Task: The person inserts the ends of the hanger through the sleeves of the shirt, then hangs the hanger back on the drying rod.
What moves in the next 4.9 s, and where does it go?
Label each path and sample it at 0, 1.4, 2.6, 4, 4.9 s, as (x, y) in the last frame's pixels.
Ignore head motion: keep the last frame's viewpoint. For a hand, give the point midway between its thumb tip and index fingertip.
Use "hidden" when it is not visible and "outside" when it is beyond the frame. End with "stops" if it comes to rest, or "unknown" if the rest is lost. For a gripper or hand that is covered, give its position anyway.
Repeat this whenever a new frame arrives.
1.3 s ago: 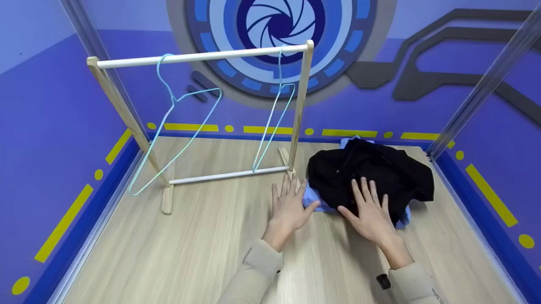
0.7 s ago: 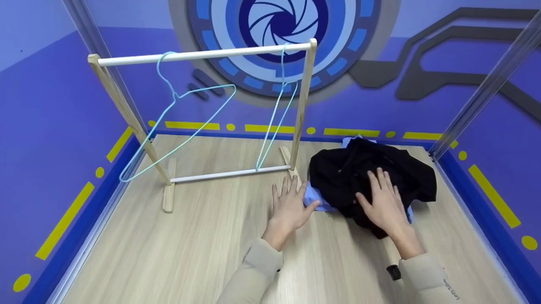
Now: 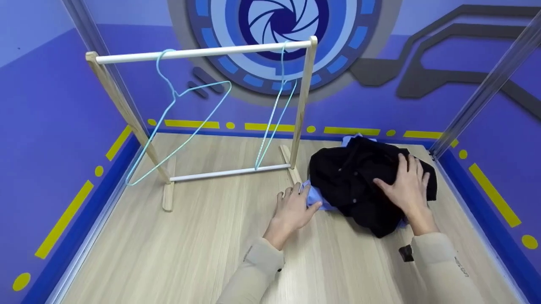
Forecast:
black shirt: (369, 181) (365, 181) (360, 184) (348, 190) (343, 195)
right hand: (390, 169) (382, 180) (371, 182) (346, 196) (335, 205)

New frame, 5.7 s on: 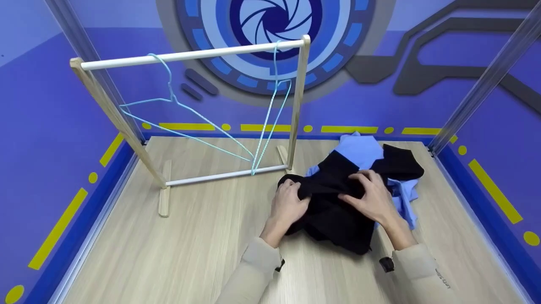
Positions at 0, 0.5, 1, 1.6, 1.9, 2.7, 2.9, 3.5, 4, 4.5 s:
black shirt: (337, 202) (337, 202) (337, 201) (339, 201) (339, 201) (339, 201) (336, 203) (327, 210) (321, 215) (319, 215)
left hand: (308, 193) (308, 192) (307, 194) (308, 194) (309, 199) (306, 196) (303, 193) (291, 185) (283, 184) (282, 186)
right hand: (347, 190) (361, 187) (363, 184) (363, 185) (362, 187) (358, 188) (352, 190) (334, 198) (326, 203) (337, 194)

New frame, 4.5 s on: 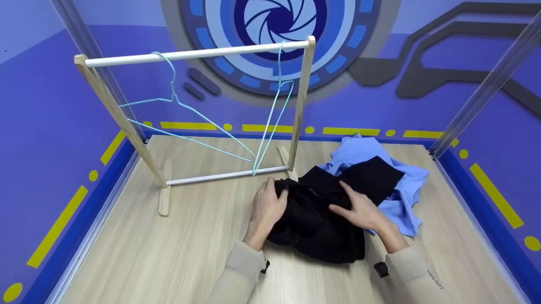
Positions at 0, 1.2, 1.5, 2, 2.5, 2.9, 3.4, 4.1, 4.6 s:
black shirt: (320, 216) (305, 225) (303, 226) (302, 223) (308, 217) stops
right hand: (339, 196) (317, 205) (315, 204) (322, 196) (338, 182) (338, 184) (334, 190) (339, 192) (347, 208)

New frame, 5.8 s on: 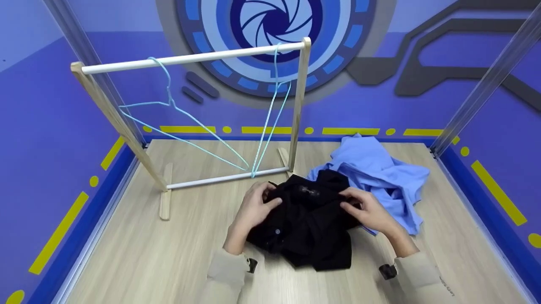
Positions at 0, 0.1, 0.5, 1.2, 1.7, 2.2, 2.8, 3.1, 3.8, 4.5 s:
black shirt: (307, 220) (307, 220) (310, 218) (315, 214) (317, 213) (319, 212) (314, 211) (309, 211) stops
left hand: (281, 197) (281, 196) (282, 192) (289, 197) (283, 206) (272, 211) (245, 192) (237, 189) (253, 190) (282, 197)
right hand: (341, 203) (343, 200) (347, 188) (358, 171) (364, 166) (373, 161) (373, 159) (365, 161) (355, 166) (351, 168)

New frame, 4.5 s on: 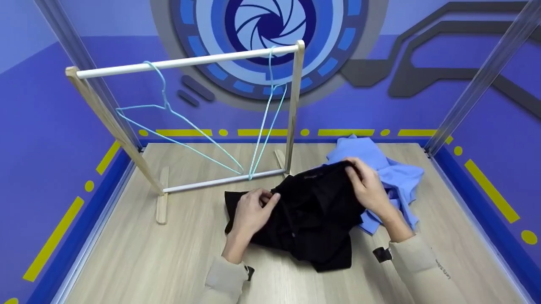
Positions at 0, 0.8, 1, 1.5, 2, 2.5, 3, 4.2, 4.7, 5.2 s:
left hand: (279, 199) (276, 198) (275, 198) (271, 191) (269, 189) (268, 188) (267, 190) (229, 182) (224, 165) (228, 154)
right hand: (346, 168) (345, 168) (343, 170) (338, 182) (345, 187) (348, 198) (348, 198) (347, 191) stops

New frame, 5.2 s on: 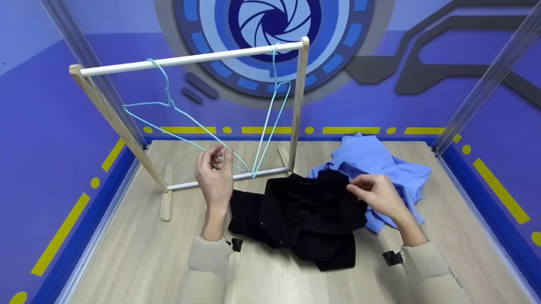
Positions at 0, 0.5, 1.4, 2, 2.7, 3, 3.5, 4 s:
light blue wire hanger: (179, 123) (178, 123) (184, 119) (195, 111) (204, 109) (200, 109) (205, 113) (210, 113)
left hand: (231, 152) (232, 149) (227, 151) (222, 154) (217, 155) (215, 155) (213, 160) (209, 164)

